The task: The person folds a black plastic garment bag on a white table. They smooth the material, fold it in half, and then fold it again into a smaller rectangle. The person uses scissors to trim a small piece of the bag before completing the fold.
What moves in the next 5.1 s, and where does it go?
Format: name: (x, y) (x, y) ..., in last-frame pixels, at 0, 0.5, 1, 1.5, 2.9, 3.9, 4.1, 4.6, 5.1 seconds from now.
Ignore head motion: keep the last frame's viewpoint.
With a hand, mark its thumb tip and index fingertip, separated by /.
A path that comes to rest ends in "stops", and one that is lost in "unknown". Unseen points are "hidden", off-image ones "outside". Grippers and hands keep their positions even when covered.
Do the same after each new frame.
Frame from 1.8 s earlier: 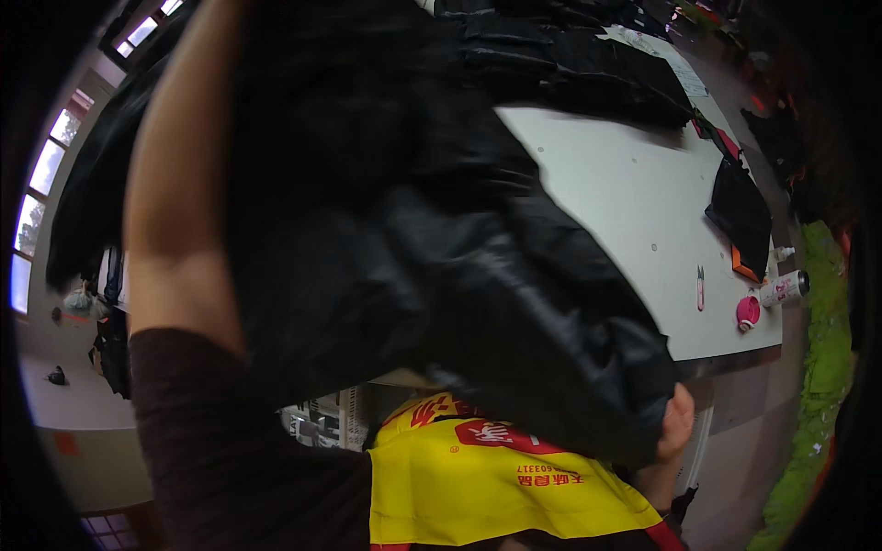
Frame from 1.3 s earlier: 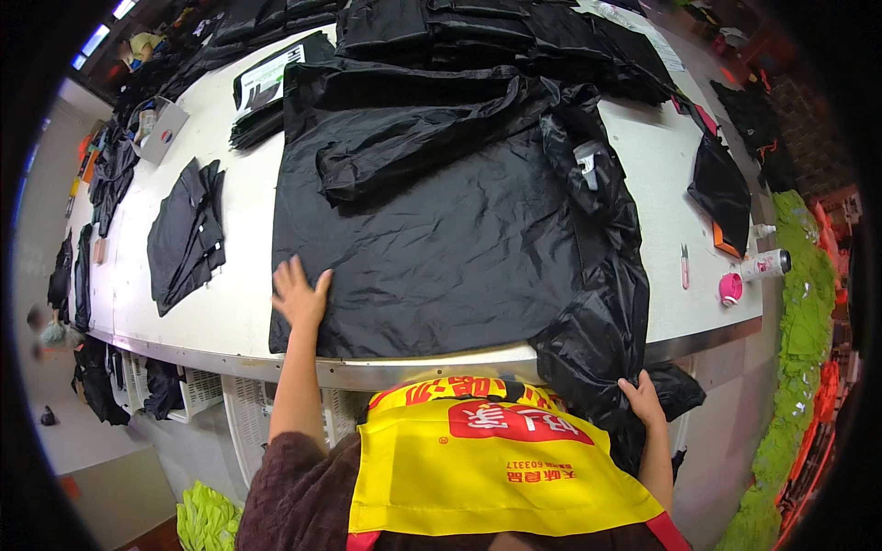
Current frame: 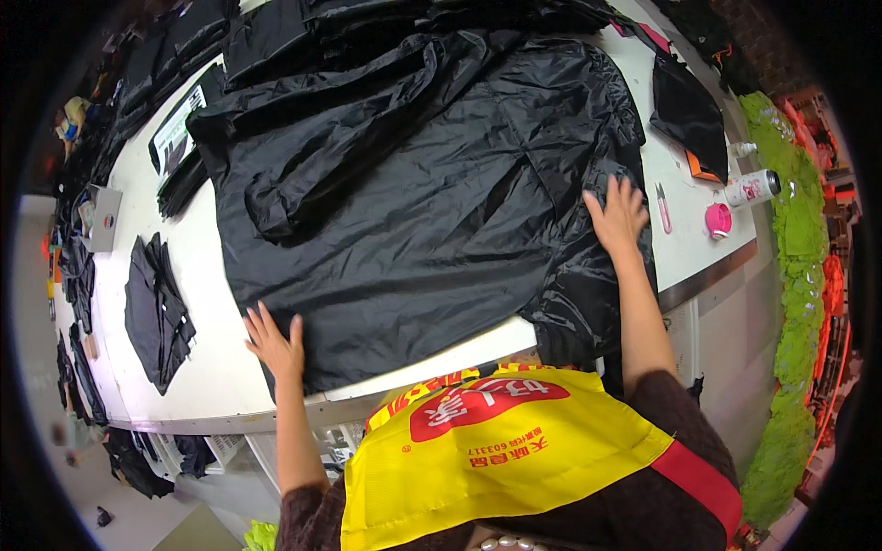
black waterproof jacket: (427, 207) (441, 230) (418, 230) (390, 222) (423, 257) (390, 253) (394, 245) (402, 238) (402, 225)
left hand: (295, 322)/(261, 309) (426, 347)/(414, 316) (542, 337)/(556, 304) (388, 387)/(361, 357) (261, 399)/(269, 382) (297, 362)/(286, 350) (275, 365)/(266, 356) (283, 355)/(275, 356) (263, 370)/(267, 365)
right hand: (587, 200)/(615, 179) (651, 330)/(637, 322) (643, 343)/(651, 323) (540, 317)/(526, 295) (568, 211)/(573, 182) (511, 323)/(506, 272) (507, 330)/(499, 279) (508, 337)/(503, 285) (508, 339)/(503, 290)

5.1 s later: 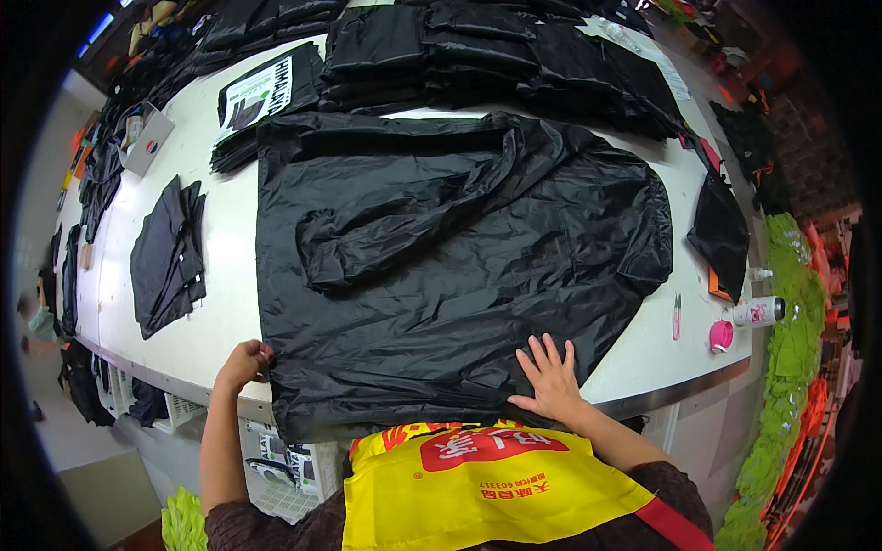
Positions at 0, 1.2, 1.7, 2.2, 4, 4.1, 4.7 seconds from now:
black waterproof jacket: (448, 269) (439, 270) (424, 284) (437, 290) (441, 293) (441, 293) (440, 286)
left hand: (265, 358)/(270, 354) (357, 409)/(333, 360) (318, 437)/(308, 409) (295, 431)/(300, 414) (291, 318)/(278, 307) (276, 298)/(265, 290) (263, 194)/(255, 201)
right hand: (513, 399)/(521, 354) (515, 396)/(523, 348) (580, 383)/(566, 356) (594, 350)/(580, 333) (570, 317)/(575, 292) (580, 301)/(585, 276) (604, 181)/(607, 176)

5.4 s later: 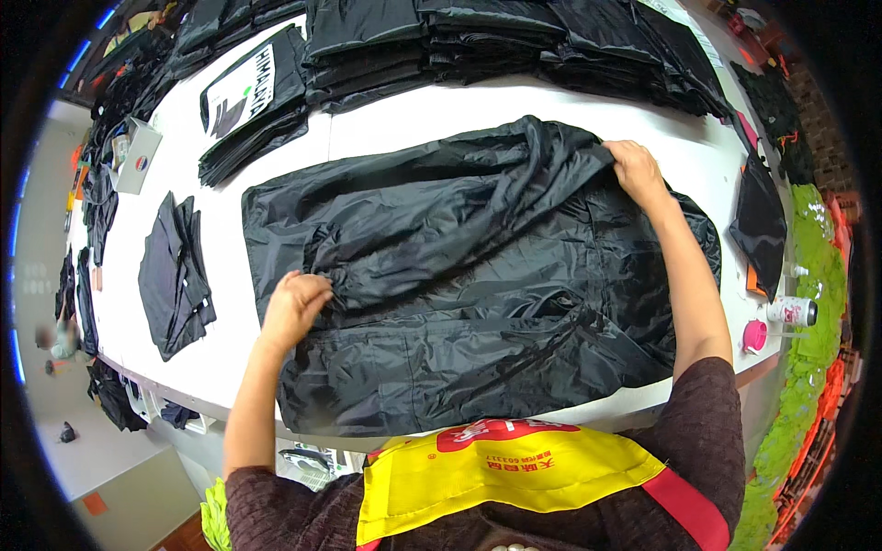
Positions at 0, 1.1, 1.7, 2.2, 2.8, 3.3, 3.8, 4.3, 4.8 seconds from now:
black waterproof jacket: (475, 282) (478, 282) (474, 291) (451, 281) (438, 282) (432, 287) (433, 283) (471, 286) (464, 282)
left hand: (329, 298)/(326, 287) (225, 320)/(221, 304) (242, 307)/(252, 307) (256, 286)/(255, 286) (244, 264)/(252, 252) (263, 248)/(261, 241) (235, 256)/(252, 257) (273, 243)/(268, 249) (271, 231)/(240, 214)
right hand: (620, 158)/(607, 142) (650, 179)/(635, 158) (514, 157)/(521, 139) (514, 141)/(522, 112) (540, 188)/(558, 142) (545, 187)/(561, 142) (541, 187)/(559, 142) (592, 185)/(614, 155) (615, 176)/(632, 142)

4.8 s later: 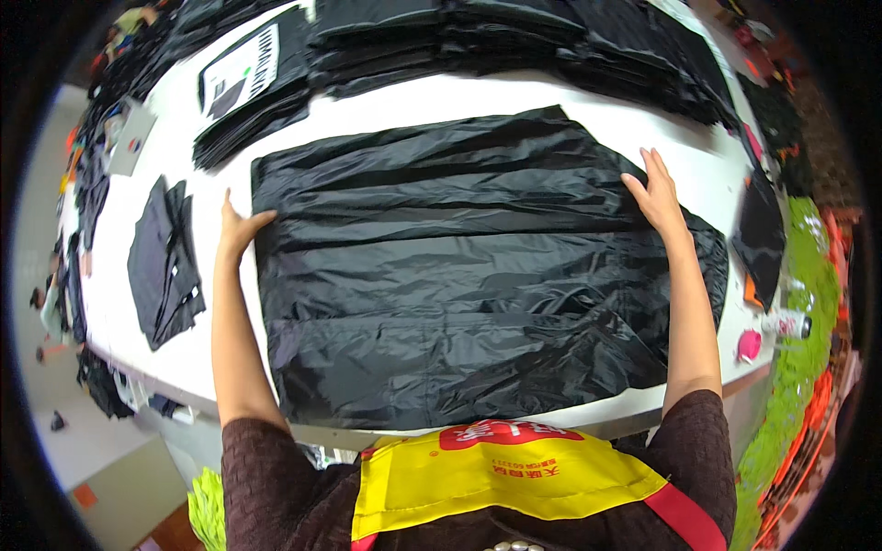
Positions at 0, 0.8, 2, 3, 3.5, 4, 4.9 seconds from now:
black waterproof jacket: (469, 275) (442, 356) (472, 344) (566, 298) (556, 300) (540, 297) (549, 342)
folded black garment: outside outside outside outside outside outside (536, 384)
left hand: (270, 214)/(238, 195) (266, 368)/(265, 351) (317, 395)/(306, 372) (512, 327)/(498, 304) (500, 341)/(481, 295) (501, 343)/(484, 300) (485, 369)/(463, 340)
right hand: (628, 178)/(647, 146) (619, 364)/(610, 358) (451, 388)/(431, 361) (473, 335)/(461, 307) (510, 3)/(506, 0) outside (594, 213)/(590, 209)

